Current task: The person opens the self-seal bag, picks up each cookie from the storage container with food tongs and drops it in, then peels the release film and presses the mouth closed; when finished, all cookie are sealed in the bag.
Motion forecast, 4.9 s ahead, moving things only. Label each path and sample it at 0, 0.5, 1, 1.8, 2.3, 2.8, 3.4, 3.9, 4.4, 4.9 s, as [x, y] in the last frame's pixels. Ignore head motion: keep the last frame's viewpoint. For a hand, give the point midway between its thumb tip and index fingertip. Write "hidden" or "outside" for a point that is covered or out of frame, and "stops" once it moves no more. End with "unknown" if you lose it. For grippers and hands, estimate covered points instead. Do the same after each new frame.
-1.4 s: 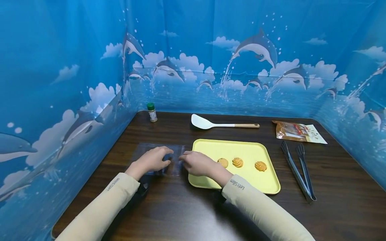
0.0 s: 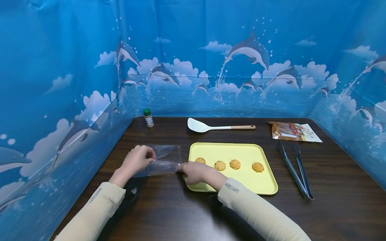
metal food tongs: [296, 169] [296, 169] [296, 169] [296, 169] [296, 167] [289, 161] [282, 155] [258, 153] [231, 158] [220, 166]
right hand: [174, 173] [183, 174] [208, 176] [266, 164] [295, 176] unknown

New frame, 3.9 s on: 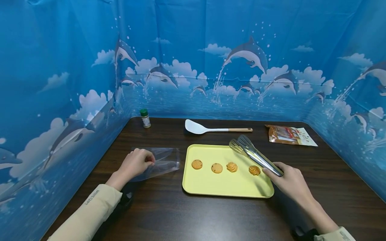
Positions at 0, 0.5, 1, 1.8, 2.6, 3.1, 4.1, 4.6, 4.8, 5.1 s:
metal food tongs: [258, 157] [231, 161] [220, 169] [221, 171] [210, 167] [200, 171] [195, 171] [186, 172] [183, 172] [188, 173]
round chocolate chip cookie: [197, 164] [197, 164] [197, 164] [197, 165] [185, 161] [177, 166] [170, 167] [162, 168] [160, 168] [159, 169]
right hand: [263, 167] [237, 170] [227, 175] [225, 178] [214, 173] [205, 175] [197, 173] [189, 174] [188, 175] [193, 175]

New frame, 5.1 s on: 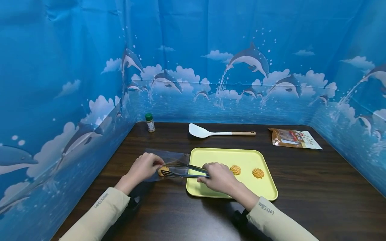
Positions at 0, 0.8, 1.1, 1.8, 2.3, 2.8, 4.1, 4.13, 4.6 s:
metal food tongs: [190, 171] [213, 170] [227, 169] [242, 174] [236, 167] [218, 167] [192, 170] stops
round chocolate chip cookie: [220, 171] [220, 171] [220, 171] [221, 170] [214, 162] [196, 164] [172, 169] stops
right hand: [196, 177] [220, 177] [235, 177] [249, 180] [243, 176] [224, 174] [196, 172] stops

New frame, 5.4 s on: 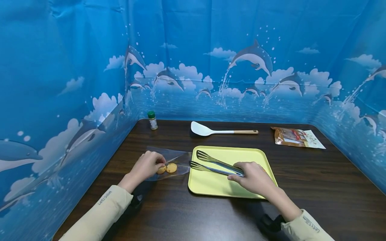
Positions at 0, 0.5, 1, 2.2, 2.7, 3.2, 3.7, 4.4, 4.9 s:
metal food tongs: [218, 165] [241, 169] [256, 171] [253, 171] [241, 167] [217, 165] [201, 167] [189, 167] [191, 167]
swirled butter cookie: [238, 168] [238, 168] [238, 168] [232, 164] [219, 161] [196, 160] [180, 166] [169, 166] [169, 167]
right hand: [226, 172] [249, 177] [264, 180] [261, 180] [247, 175] [223, 172] [207, 175] [196, 175] [199, 175]

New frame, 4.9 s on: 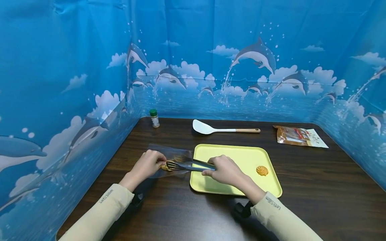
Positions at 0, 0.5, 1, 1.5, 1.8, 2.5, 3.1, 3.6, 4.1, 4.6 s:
metal food tongs: [193, 165] [210, 167] [233, 167] [260, 171] [272, 173] [284, 178] [269, 172] [239, 166] [211, 167] [199, 168]
swirled butter cookie: [262, 171] [262, 171] [262, 171] [262, 171] [262, 171] [263, 168] [249, 162] [219, 156] [192, 163] [182, 167]
right hand: [201, 173] [218, 174] [240, 176] [267, 181] [281, 184] [294, 189] [277, 183] [244, 177] [218, 177] [205, 177]

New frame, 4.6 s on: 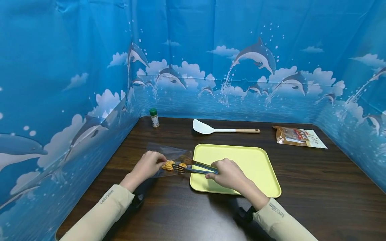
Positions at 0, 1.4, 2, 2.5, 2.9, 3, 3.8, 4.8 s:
metal food tongs: [199, 167] [245, 164] [293, 167] [296, 171] stops
left hand: [162, 163] [163, 162] [162, 163] [161, 163] [161, 163] [161, 164] [162, 163] [179, 150]
right hand: [205, 176] [250, 174] [299, 183] [295, 187] [292, 186] [284, 177] [189, 152] [181, 150]

